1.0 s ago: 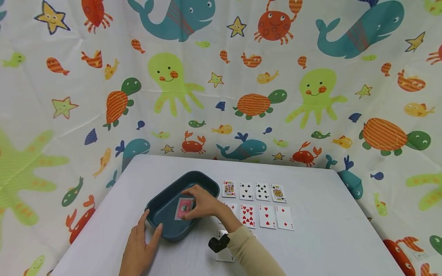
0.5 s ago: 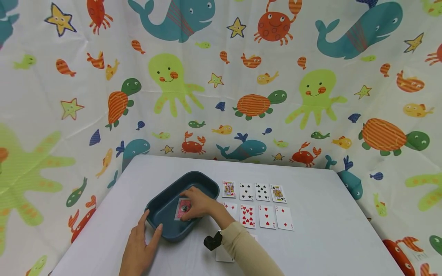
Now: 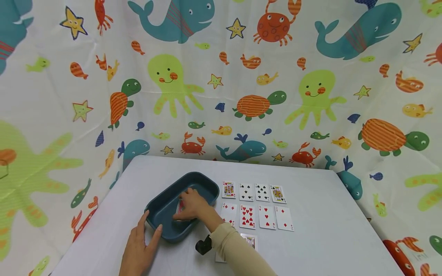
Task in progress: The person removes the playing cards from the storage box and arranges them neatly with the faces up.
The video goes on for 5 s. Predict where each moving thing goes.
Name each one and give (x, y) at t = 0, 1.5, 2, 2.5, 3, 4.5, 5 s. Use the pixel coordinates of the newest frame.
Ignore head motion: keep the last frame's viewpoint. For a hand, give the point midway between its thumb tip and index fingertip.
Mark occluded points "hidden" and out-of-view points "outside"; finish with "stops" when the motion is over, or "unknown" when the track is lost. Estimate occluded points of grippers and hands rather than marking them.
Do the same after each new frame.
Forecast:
black-suit king playing card with red back: (181, 209) hidden (183, 211) (181, 212) (179, 213) (186, 201) (198, 201)
right hand: (171, 209) (176, 199) (177, 201) (169, 209) (170, 213) (177, 202) (189, 203)

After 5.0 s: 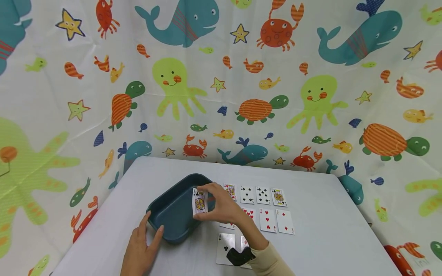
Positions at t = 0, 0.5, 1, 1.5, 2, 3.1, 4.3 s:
black-suit king playing card with red back: (200, 202) (223, 212) (255, 222) (275, 233) (286, 244) (274, 252) (276, 254)
right hand: (191, 204) (214, 213) (247, 223) (266, 233) (276, 244) (264, 253) (256, 230)

